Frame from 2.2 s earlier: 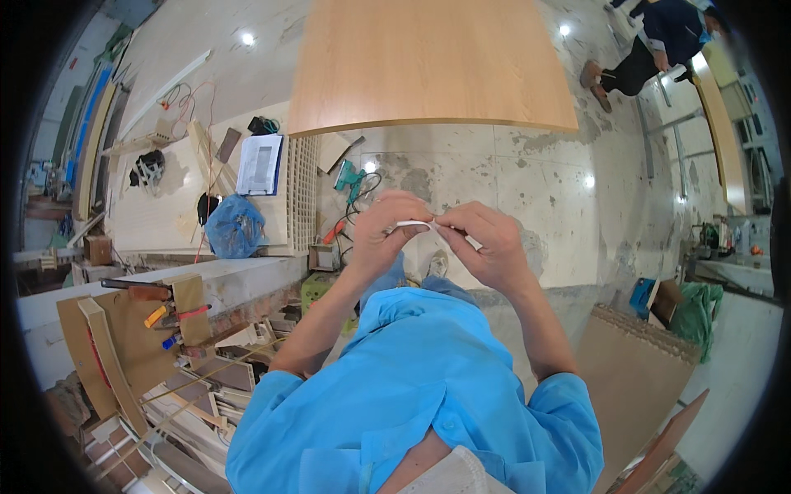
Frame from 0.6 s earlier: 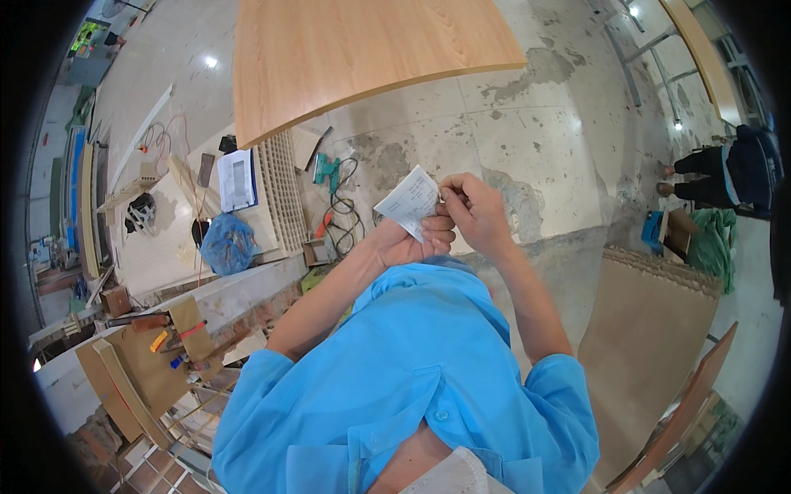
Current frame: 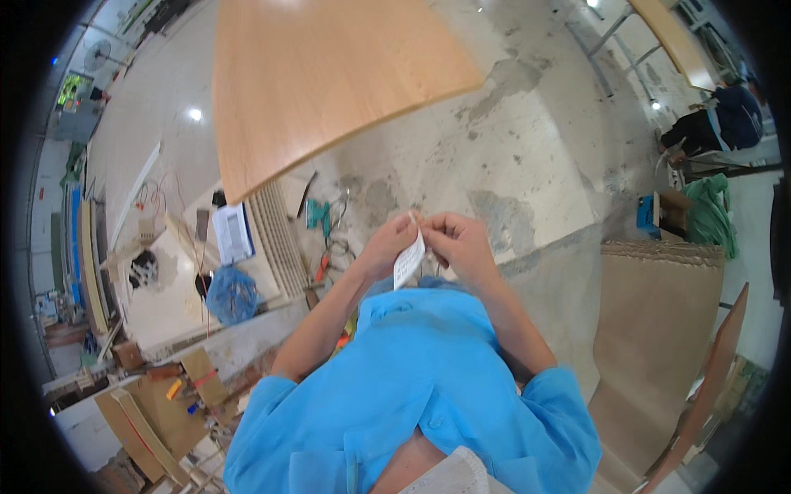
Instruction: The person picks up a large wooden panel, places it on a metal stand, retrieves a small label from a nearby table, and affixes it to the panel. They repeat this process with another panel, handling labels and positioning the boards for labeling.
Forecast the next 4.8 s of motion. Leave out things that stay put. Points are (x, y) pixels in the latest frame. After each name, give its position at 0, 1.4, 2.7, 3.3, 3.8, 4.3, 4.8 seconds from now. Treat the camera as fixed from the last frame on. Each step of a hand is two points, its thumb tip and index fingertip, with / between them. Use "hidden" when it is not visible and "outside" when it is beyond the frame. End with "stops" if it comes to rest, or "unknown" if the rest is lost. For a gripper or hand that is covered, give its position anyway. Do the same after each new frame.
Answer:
stack of white printed labels: (409, 257) (403, 260) (609, 142) (646, 102) (674, 118) (698, 131) (709, 132)
left hand: (419, 222)/(426, 230) (410, 253)/(404, 241) (611, 134)/(606, 139) (649, 103)/(649, 105) (677, 116)/(676, 119) (698, 128)/(697, 130) (708, 132)/(709, 135)
right hand: (425, 230)/(422, 232) (411, 251)/(410, 252) (625, 144)/(628, 143) (652, 109)/(654, 110) (678, 123)/(679, 124) (703, 135)/(702, 136) (714, 137)/(714, 138)

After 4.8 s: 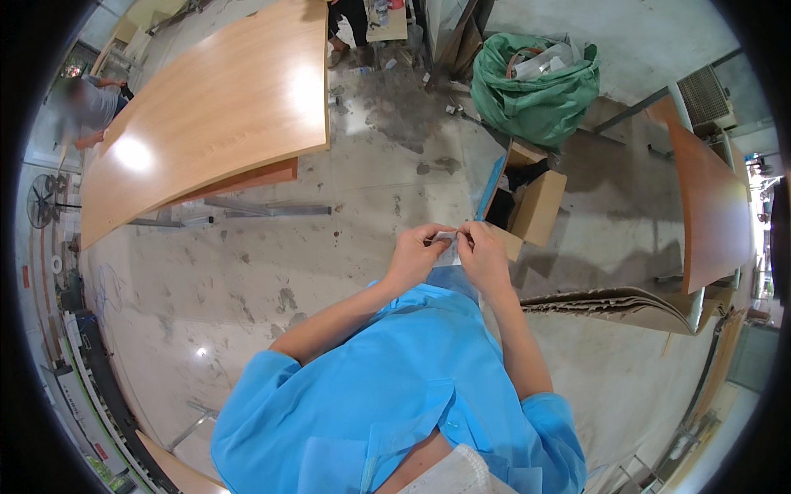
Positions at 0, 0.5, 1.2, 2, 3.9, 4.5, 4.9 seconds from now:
stack of white printed labels: (447, 248) (436, 171) (442, 85) (393, 42) outside (364, 1) (368, 5)
left hand: (444, 245)/(451, 234) (439, 171)/(443, 162) (434, 81)/(429, 79) (389, 44)/(382, 44) outside (360, 1)/(371, 3) (364, 5)/(375, 7)
right hand: (461, 237)/(463, 234) (448, 166)/(453, 161) (480, 98)/(481, 99) (417, 7)/(415, 9) outside stops

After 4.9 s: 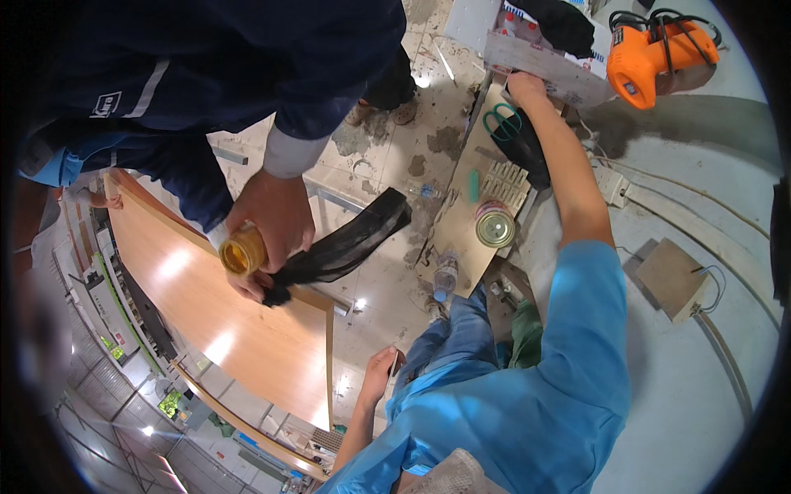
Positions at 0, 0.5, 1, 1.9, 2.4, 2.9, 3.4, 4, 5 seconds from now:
stack of white printed labels: (394, 363) (398, 368) (395, 365) (376, 378) (362, 437) (367, 460) (359, 459) (323, 453) (325, 457)
small gold logo sticker: hidden hidden hidden (415, 163) (326, 412) (334, 449) (328, 450) (309, 445) (312, 445)
small white-backed sticker piece: hidden hidden hidden hidden hidden (340, 441) (325, 449) (301, 437) (319, 445)
left hand: (393, 349)/(404, 365) (398, 350)/(408, 366) (396, 345)/(405, 360) (365, 338)/(379, 333) (333, 421)/(335, 412) (343, 455)/(345, 447) (338, 454)/(340, 449) (305, 447)/(307, 444) (306, 449)/(307, 445)
right hand: (516, 85)/(517, 85) (528, 87)/(531, 86) (522, 97)/(514, 92) (430, 159)/(430, 164) (322, 409)/(330, 408) (339, 443)/(338, 439) (328, 452)/(329, 449) (299, 439)/(304, 439) (311, 441)/(315, 442)

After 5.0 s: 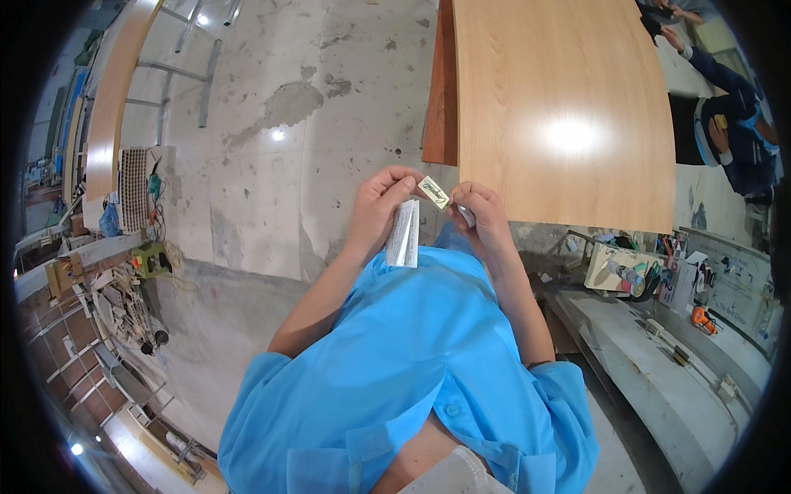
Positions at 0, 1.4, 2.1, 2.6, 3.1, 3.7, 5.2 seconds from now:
stack of white printed labels: (403, 233) (407, 252) (405, 260) (384, 237) (392, 249) (390, 239) (475, 233)
small gold logo sticker: (434, 191) (442, 220) (427, 217) (439, 212) (473, 208) (441, 189) (525, 202)
small white-backed sticker piece: (466, 215) (458, 233) (461, 232) (464, 230) hidden hidden hidden
left hand: (411, 178)/(420, 178) (432, 210)/(435, 212) (422, 212)/(418, 214) (405, 190)/(406, 196) (404, 208)/(411, 187) (421, 208)/(434, 206) (505, 202)/(501, 205)
right hand: (459, 192)/(454, 200) (462, 213)/(454, 217) (437, 208)/(440, 210) (466, 208)/(458, 211) (487, 214)/(484, 214) (437, 221)/(438, 210) (533, 207)/(532, 209)

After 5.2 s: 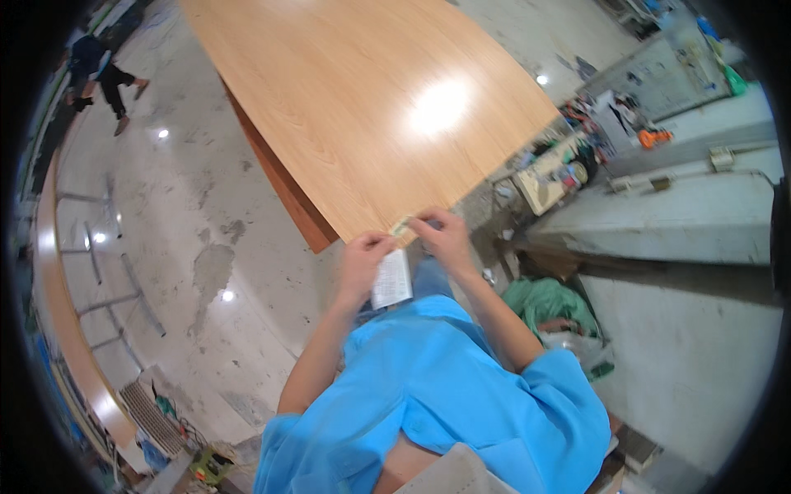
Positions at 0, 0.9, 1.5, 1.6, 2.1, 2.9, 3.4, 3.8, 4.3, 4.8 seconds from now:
stack of white printed labels: (391, 278) (538, 137) (550, 131) (547, 132) (547, 129) (548, 129) (541, 133) (515, 200) (395, 328) (350, 320)
small gold logo sticker: (400, 227) (534, 113) (547, 109) (545, 110) stops
small white-backed sticker piece: hidden (549, 121) (548, 119) (548, 118) (547, 116) (548, 114) (548, 115) (490, 128) (391, 159) (399, 142)
left hand: (392, 237)/(393, 241) (521, 126)/(517, 130) (534, 122)/(532, 124) (531, 123)/(528, 126) (527, 119)/(521, 127) (529, 120)/(522, 128) (524, 125)/(516, 133) (498, 176)/(498, 197) (371, 307)/(385, 315) (328, 291)/(347, 301)
right hand: (415, 221)/(418, 222) (538, 118)/(536, 120) (544, 116)/(542, 120) (542, 116)/(540, 120) (536, 115)/(536, 119) (537, 113)/(540, 116) (537, 113)/(544, 113) (536, 108)/(548, 105) (388, 151)/(386, 147) (406, 128)/(405, 126)

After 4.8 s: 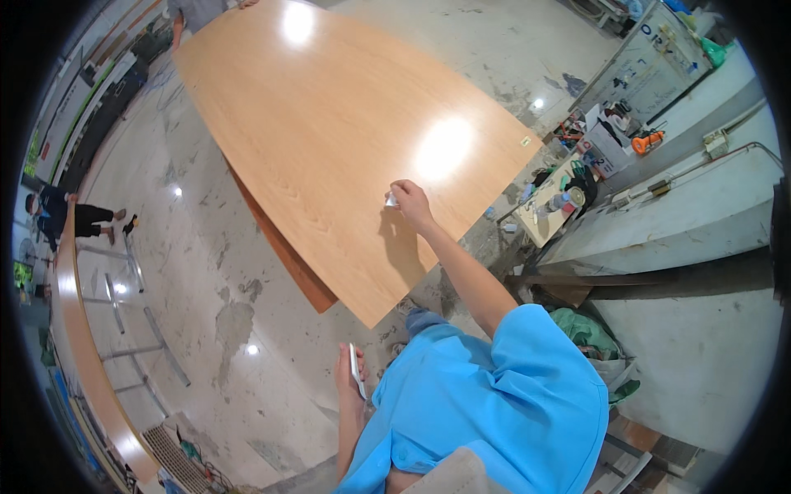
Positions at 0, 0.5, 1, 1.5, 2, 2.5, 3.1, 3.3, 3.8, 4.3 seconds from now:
stack of white printed labels: (357, 370) (365, 235) (341, 154) hidden hidden hidden hidden hidden hidden hidden
large light wood-grain panel: (87, 364) (87, 364) (87, 364) (87, 364) (112, 397) (113, 383) (110, 382) (109, 384) (94, 373) (91, 347)
left hand: (338, 344)/(357, 353) (342, 232)/(346, 234) (267, 392)/(274, 389) (174, 474)/(176, 469) (150, 484)/(151, 483) (141, 468)/(148, 466) (142, 468)/(147, 464) (142, 468)/(148, 464) (144, 453)/(151, 449) (141, 455)/(144, 449)
right hand: (397, 186)/(396, 183) (375, 242)/(371, 244) (315, 201)/(324, 203) (181, 407)/(188, 407) (165, 439)/(175, 442) (166, 445)/(179, 446) (160, 441)/(175, 441) (150, 451)/(160, 446) unknown

